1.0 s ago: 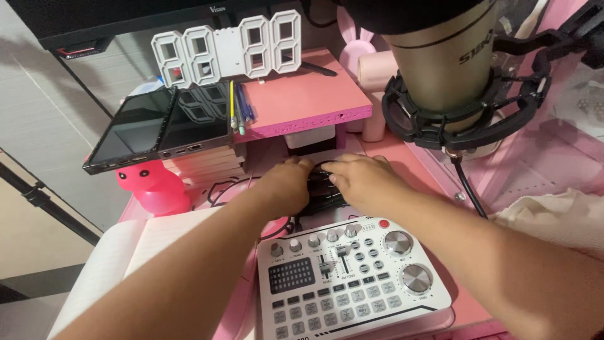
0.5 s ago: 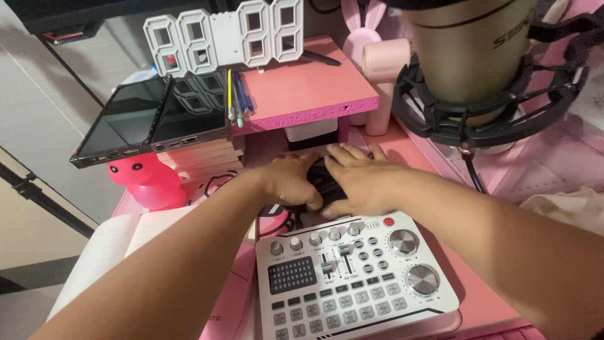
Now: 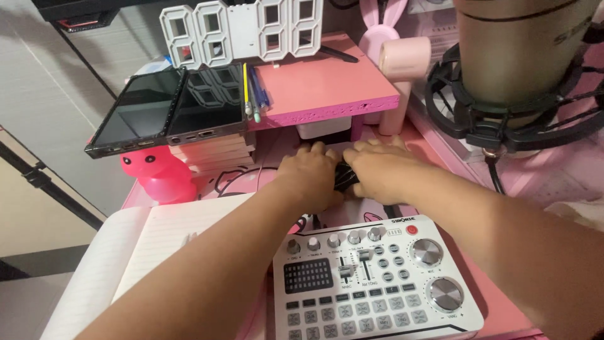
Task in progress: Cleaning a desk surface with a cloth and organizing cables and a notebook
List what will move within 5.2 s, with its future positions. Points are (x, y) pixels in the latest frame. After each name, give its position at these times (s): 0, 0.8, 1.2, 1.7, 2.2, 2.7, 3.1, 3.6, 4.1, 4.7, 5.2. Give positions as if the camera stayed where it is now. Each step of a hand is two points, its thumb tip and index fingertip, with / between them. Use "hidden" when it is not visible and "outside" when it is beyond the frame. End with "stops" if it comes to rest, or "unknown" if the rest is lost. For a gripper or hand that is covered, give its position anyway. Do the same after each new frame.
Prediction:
bundle of black cables: (343, 177) (335, 178) (331, 189) stops
white cloth: (576, 213) (576, 213) (576, 213) (563, 213) (465, 298) (278, 81) (320, 85) (288, 96) (288, 98) (294, 117) (324, 111)
left hand: (334, 198)/(329, 160) (310, 237)/(290, 186) (255, 275)/(226, 209) (175, 250)/(150, 228) (164, 235)/(164, 232) (172, 247)/(172, 232) (169, 247)/(173, 226) (168, 249)/(172, 237) (170, 249)/(173, 230) (175, 246)/(173, 225) (170, 250)/(173, 241)
right hand: (357, 188)/(348, 164) (361, 190)/(353, 133) (357, 199)/(362, 132) (550, 237)/(567, 201) (472, 272)/(428, 247) (311, 82)/(308, 61) (339, 89)/(325, 73) (318, 102)/(301, 89) (305, 92)/(273, 76) (314, 113)/(296, 99) (344, 118)/(315, 96)

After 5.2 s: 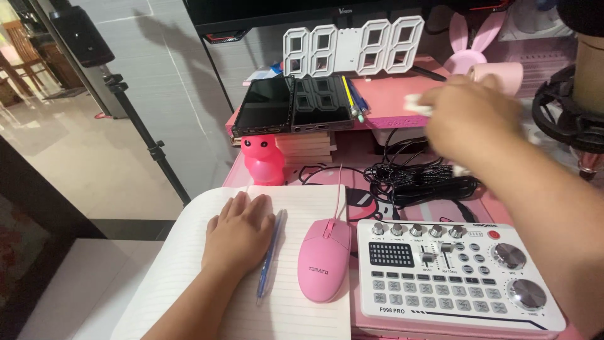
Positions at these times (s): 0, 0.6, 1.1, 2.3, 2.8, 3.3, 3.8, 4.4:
white cloth: (429, 115) (467, 110) (449, 104) (452, 116) (455, 142) (290, 186) (285, 186) (306, 156)
left hand: (269, 217)/(268, 212) (269, 214)/(269, 208) (269, 214)/(267, 210) (271, 216)/(268, 214) (274, 215)/(266, 199) stops
right hand: (440, 125)/(412, 106) (474, 136)/(456, 101) (464, 121)/(447, 103) (420, 110)/(403, 103) (430, 113)/(413, 114) (270, 147)/(263, 144) (267, 149)/(263, 145) (315, 120)/(307, 138)

